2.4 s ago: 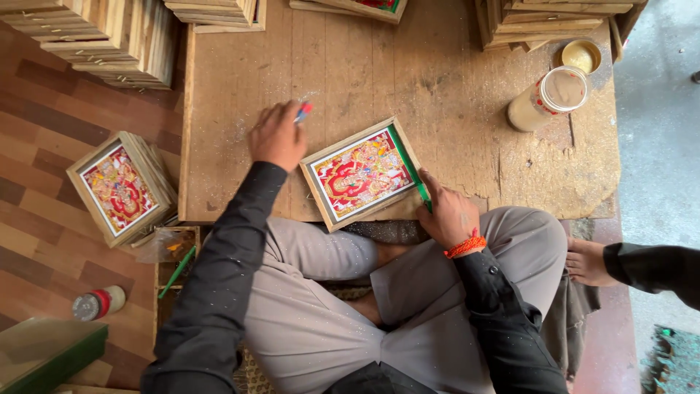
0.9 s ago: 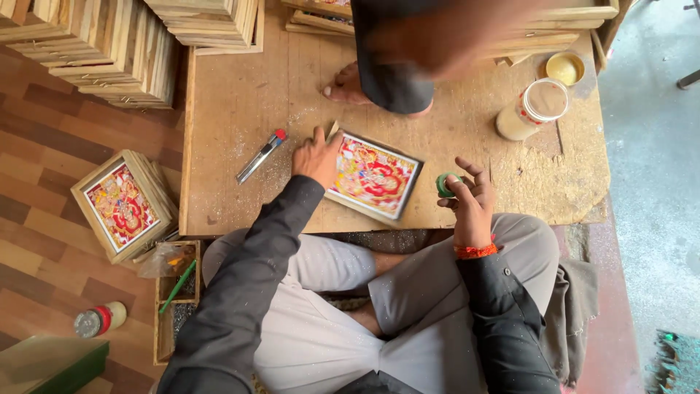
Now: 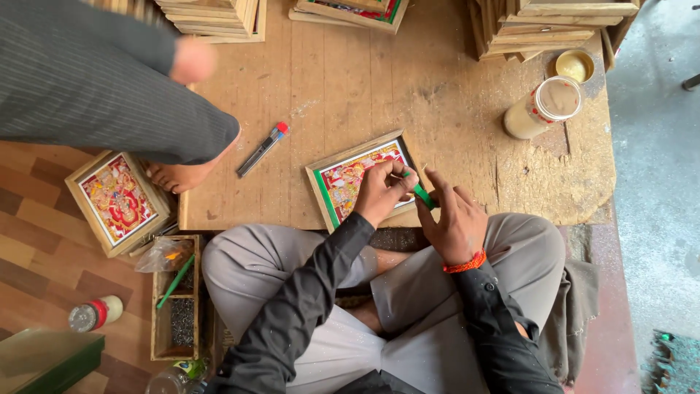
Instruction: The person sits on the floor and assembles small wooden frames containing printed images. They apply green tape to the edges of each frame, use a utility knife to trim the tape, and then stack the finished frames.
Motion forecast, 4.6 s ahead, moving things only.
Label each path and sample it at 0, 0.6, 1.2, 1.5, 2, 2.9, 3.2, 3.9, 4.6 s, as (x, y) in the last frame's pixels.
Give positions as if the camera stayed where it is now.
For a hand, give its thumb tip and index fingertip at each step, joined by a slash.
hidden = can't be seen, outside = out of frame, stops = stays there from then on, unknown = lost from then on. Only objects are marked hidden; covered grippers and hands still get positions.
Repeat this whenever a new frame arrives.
utility knife with red cap: (262, 149) (262, 149) (262, 149) (262, 149) (262, 149) (262, 149) (269, 141) (402, 157) (354, 132)
roll of green tape: (433, 200) hidden hidden hidden (430, 214) stops
left hand: (416, 178)/(412, 178) (405, 146)/(399, 146) (401, 143)/(398, 144) (403, 144)/(395, 127) (393, 151)/(399, 146) (387, 156)/(394, 139) (276, 139)/(266, 123) (407, 151)/(392, 142) (360, 131)/(350, 118)
right hand: (421, 199)/(429, 173) (427, 215)/(421, 193) (427, 215)/(420, 189) (427, 217)/(421, 189) (421, 214)/(430, 181) (416, 215)/(431, 179) (413, 216)/(429, 182) (416, 215)/(428, 178) (428, 219)/(427, 179)

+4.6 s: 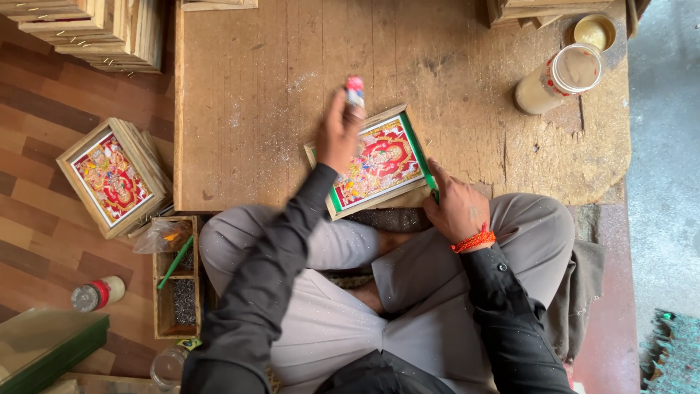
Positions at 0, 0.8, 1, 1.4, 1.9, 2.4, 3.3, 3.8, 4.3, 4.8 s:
utility knife with red cap: (354, 107) (255, 124) stops
roll of green tape: (436, 196) (435, 189) (454, 174) (464, 167) (450, 172) (436, 174) (467, 168) (432, 175) (440, 188) (438, 186)
wooden frame with deity print: (370, 162) (367, 160) (367, 160) (368, 136) outside outside outside outside outside hidden
wooden frame with deity print: (109, 177) (109, 177) (109, 177) (109, 177) (109, 177) (112, 179) (371, 92) (367, 158) stops
left hand: (361, 107)/(350, 92) (401, 169)/(431, 172) (405, 174)/(427, 174) (373, 182)/(383, 168) (320, 71)/(321, 55) (168, 183)/(143, 178) (322, 126)/(328, 113) (416, 202)/(412, 185) (402, 120)/(394, 120) (398, 113)/(398, 114)
right hand: (432, 200)/(431, 157) (433, 192)/(435, 152) (450, 173)/(477, 132) (463, 161)/(500, 127) (448, 167)/(484, 130) (432, 171)/(465, 130) (467, 164)/(510, 135) (428, 178)/(482, 132) (432, 184)/(435, 176) (436, 188)/(428, 165)

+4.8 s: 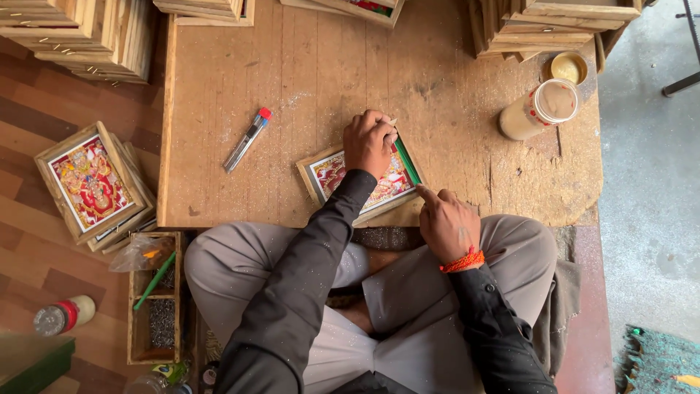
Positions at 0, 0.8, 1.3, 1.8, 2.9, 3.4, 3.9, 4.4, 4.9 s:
utility knife with red cap: (247, 139) (247, 139) (247, 139) (247, 139) (398, 152) (408, 155) (253, 133) (247, 130) (247, 130)
roll of green tape: (428, 206) (425, 203) (422, 201) (423, 202) (426, 208) (425, 209) (425, 208) (426, 206) (443, 185)
left hand: (389, 134)/(389, 135) (378, 139)/(391, 132) (402, 193)/(407, 194) (374, 147)/(391, 133) (404, 149)/(388, 140) (413, 154)/(398, 146) (283, 140)/(293, 120) (398, 189)/(410, 190) (325, 149)/(330, 123)
right hand: (426, 208)/(418, 186) (420, 207)/(423, 172) (419, 212)/(422, 172) (418, 211)/(422, 172) (418, 212)/(420, 171) (418, 213)/(420, 172) (416, 213)/(420, 171) (420, 209)/(420, 170) (441, 179)/(462, 149)

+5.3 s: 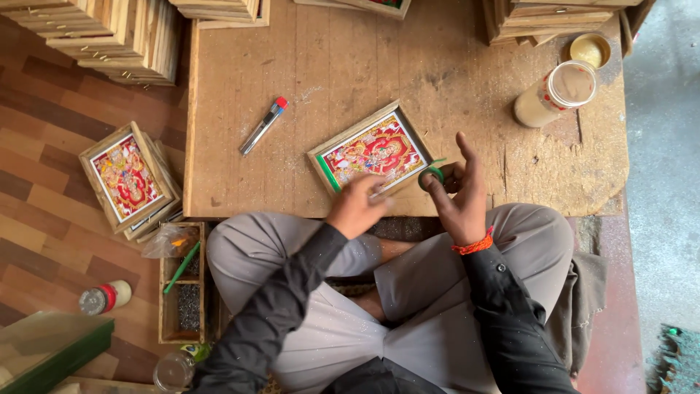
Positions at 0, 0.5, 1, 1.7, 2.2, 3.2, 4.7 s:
utility knife with red cap: (264, 125) (264, 125) (264, 125) (264, 125) (264, 125) (264, 125) (383, 127)
roll of green tape: (431, 178) (434, 182) hidden hidden hidden (429, 191) (432, 198)
left hand: (392, 201)/(387, 182) (414, 149)/(404, 152) (395, 118)/(392, 119) (398, 118)/(392, 121) (398, 120)/(391, 123) (393, 170)/(410, 159) (391, 126)/(376, 113)
right hand: (426, 178)/(462, 135) (428, 182)/(434, 168) (435, 183)/(428, 162) (440, 185)/(428, 161) (436, 184)/(425, 164) (430, 201)/(425, 166) (428, 202)/(424, 165)

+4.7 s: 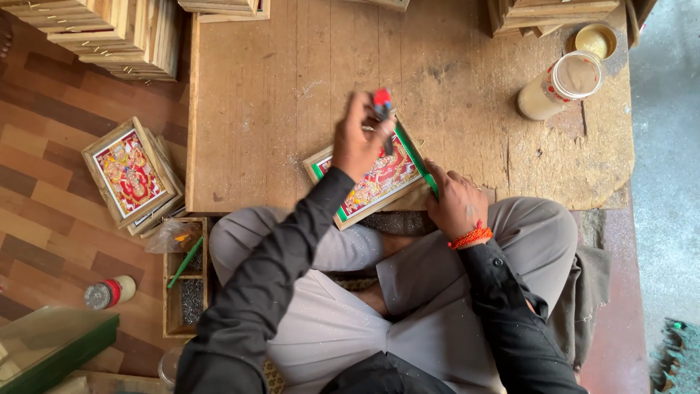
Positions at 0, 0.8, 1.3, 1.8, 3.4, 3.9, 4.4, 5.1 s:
utility knife with red cap: (385, 120) (335, 101) (289, 123) stops
roll of green tape: (434, 192) (435, 192) (435, 190) (474, 167) (445, 172) (461, 168) (470, 163) (461, 164)
wooden frame with deity print: (367, 171) (367, 171) (363, 167) (367, 168) outside stops
wooden frame with deity print: (129, 173) (129, 173) (129, 173) (129, 173) hidden (132, 115) (331, 80) (375, 163)
left hand: (393, 119)/(378, 106) (346, 106)/(338, 91) (405, 174)/(420, 173) (409, 196)/(409, 179) unknown
right hand: (431, 195)/(427, 159) (430, 197)/(428, 158) (428, 195)/(425, 158) (475, 159)/(484, 150) (441, 168)/(452, 151) (456, 162)/(466, 142) (467, 156)/(486, 138) (462, 162)/(470, 144)

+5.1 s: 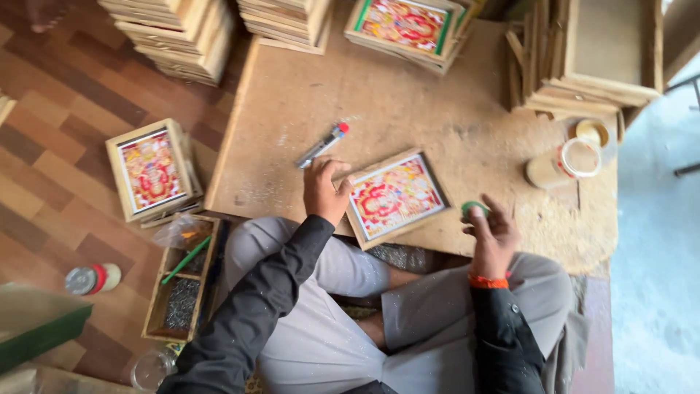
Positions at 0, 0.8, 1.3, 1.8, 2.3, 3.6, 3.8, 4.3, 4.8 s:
utility knife with red cap: (323, 144) (323, 144) (323, 144) (323, 144) (323, 144) (323, 144) (323, 144) (336, 142) (439, 178)
roll of green tape: (475, 213) (459, 218) (444, 222) hidden hidden (452, 221) stops
left hand: (356, 181)/(353, 170) (432, 212)/(439, 213) (429, 213)/(428, 216) (419, 159)/(415, 159) (421, 158)/(415, 158) (420, 186)/(424, 189) (401, 174)/(413, 165) (348, 144)/(341, 133) (441, 177)/(427, 165)
right hand: (477, 211)/(484, 196) (455, 220)/(465, 213) (445, 222)/(451, 222) (450, 220)/(445, 206) (447, 221)/(442, 204) (444, 225)/(447, 198) stops

